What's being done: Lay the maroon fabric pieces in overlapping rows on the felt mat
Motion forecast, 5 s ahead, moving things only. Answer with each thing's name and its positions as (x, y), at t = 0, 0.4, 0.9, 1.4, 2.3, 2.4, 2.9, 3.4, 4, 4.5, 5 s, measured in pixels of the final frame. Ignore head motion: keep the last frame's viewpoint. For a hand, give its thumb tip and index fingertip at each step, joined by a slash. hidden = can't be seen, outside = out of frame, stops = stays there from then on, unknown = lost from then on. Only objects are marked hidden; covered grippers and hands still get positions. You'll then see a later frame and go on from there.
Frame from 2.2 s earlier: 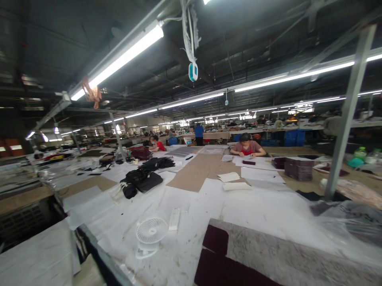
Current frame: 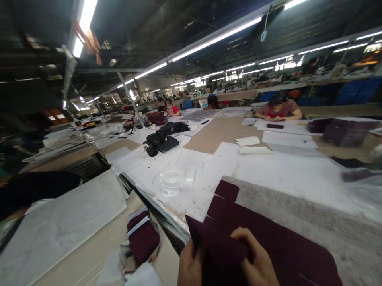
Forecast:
stack of maroon fabric pieces: (218, 254) (232, 264) (223, 269) (230, 273) (232, 276) (232, 275) (229, 272) (225, 263) (223, 270) (225, 268) (220, 272)
left hand: (210, 244)/(212, 234) (216, 257)/(219, 237) (211, 242)/(213, 231) (214, 250)/(214, 230) (218, 253)/(222, 236) (215, 249)/(221, 234) (199, 231)/(217, 226) (188, 225)/(204, 222) (197, 227)/(217, 225) (216, 259)/(218, 233) (208, 255)/(211, 236)
right hand: (232, 243)/(231, 245) (235, 240)/(233, 236) (237, 244)/(241, 219) (247, 257)/(245, 241) (244, 253)/(243, 253) (244, 252)/(243, 250) (240, 251)/(242, 252) unknown

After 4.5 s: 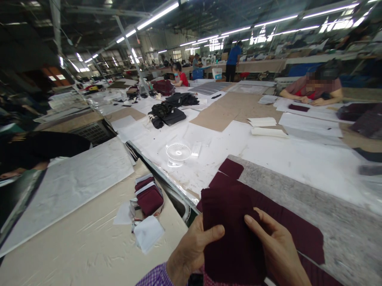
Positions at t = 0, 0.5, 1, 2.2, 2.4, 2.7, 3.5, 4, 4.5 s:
stack of maroon fabric pieces: (232, 235) (226, 238) (225, 237) (228, 227) (227, 232) (225, 227) (228, 235) (224, 238) (220, 235)
left hand: (226, 228)/(228, 205) (216, 222)/(219, 206) (219, 222)/(222, 207) (193, 188)/(205, 185) (201, 192)/(218, 191) (202, 195)/(216, 191) (221, 230)/(223, 206) (218, 226)/(221, 211) (215, 225)/(218, 209)
right hand: (245, 217)/(244, 211) (247, 223)/(246, 210) (241, 227)/(235, 217) unknown

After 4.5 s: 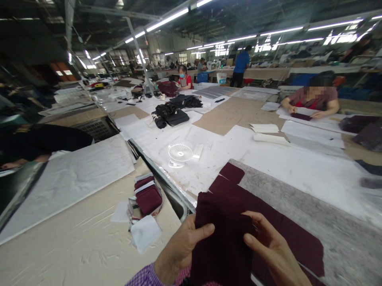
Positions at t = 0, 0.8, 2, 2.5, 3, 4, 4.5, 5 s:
left hand: (218, 227)/(221, 212) (205, 208)/(217, 201) (216, 227)/(219, 209) (196, 200)/(208, 198) (193, 198)/(203, 194) (214, 238)/(219, 209) (217, 229)/(220, 211) (216, 240)/(221, 218)
right hand: (243, 230)/(239, 217) (234, 227)/(228, 213) (240, 231)/(235, 215) (230, 233)/(223, 214) (237, 233)/(228, 216) (235, 230)/(227, 216) (235, 231)/(235, 212) (240, 234)/(238, 211)

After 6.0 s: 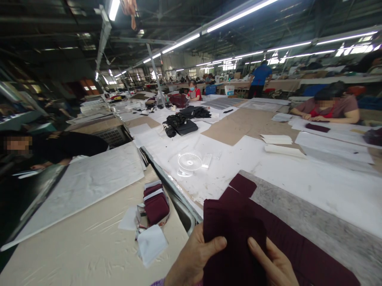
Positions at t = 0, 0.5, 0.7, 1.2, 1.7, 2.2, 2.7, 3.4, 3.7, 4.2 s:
stack of maroon fabric pieces: (234, 244) (231, 248) (232, 247) (232, 250) (231, 256) (231, 254) (230, 251) (231, 249) (234, 251) (239, 263)
left hand: (229, 239)/(231, 220) (204, 208)/(214, 202) (202, 208)/(215, 203) (221, 240)/(227, 218) (225, 243)/(230, 225) (222, 234)/(226, 218) (200, 208)/(216, 209) (199, 210)/(217, 208) (229, 248)/(232, 224) (228, 253)/(234, 233)
right hand: (249, 237)/(241, 222) (245, 242)/(238, 223) (246, 241)/(238, 222) (245, 240)/(238, 222) (253, 239)/(252, 221) (244, 252)/(233, 231) (240, 244)/(230, 230) (241, 242)/(232, 232) (245, 244)/(235, 232) (266, 254)/(261, 227)

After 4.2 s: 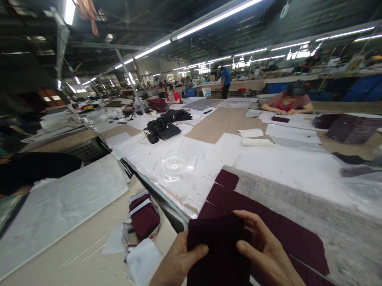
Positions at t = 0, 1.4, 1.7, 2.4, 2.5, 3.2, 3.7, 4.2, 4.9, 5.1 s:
stack of maroon fabric pieces: (218, 253) (210, 237) (208, 237) (210, 234) (211, 233) (213, 236) (214, 239) (213, 245) (214, 236) (231, 238)
left hand: (209, 246)/(214, 226) (188, 215)/(195, 204) (182, 206)/(193, 204) (182, 203)/(194, 205) (178, 202)/(196, 203) (181, 205)/(196, 199) (198, 228)/(206, 208) (184, 212)/(196, 204) (207, 229)/(201, 211) (223, 228)/(214, 212)

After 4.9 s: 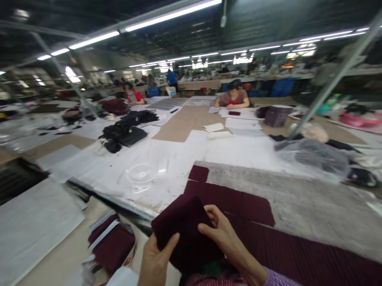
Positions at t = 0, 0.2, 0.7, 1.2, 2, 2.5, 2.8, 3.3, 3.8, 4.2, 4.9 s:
stack of maroon fabric pieces: (185, 234) (202, 230) (297, 229) (275, 215) (266, 210) (265, 209) (268, 209) (275, 211) (276, 212) (267, 208) (269, 210)
left hand: (178, 231)/(173, 213) (194, 223)/(187, 209) (240, 211)/(246, 207) (246, 215)/(252, 210) (245, 210)/(249, 203) (247, 210)/(251, 203) (251, 213)/(255, 208) stops
right hand: (199, 227)/(200, 216) (216, 218)/(213, 216) (299, 218)/(299, 223) (274, 202)/(271, 205) (264, 201)/(264, 201) (265, 201)/(265, 200) (266, 201)/(265, 200) (272, 200)/(271, 198) (271, 199)/(270, 197) (254, 197)/(251, 194) (254, 196)/(252, 193)

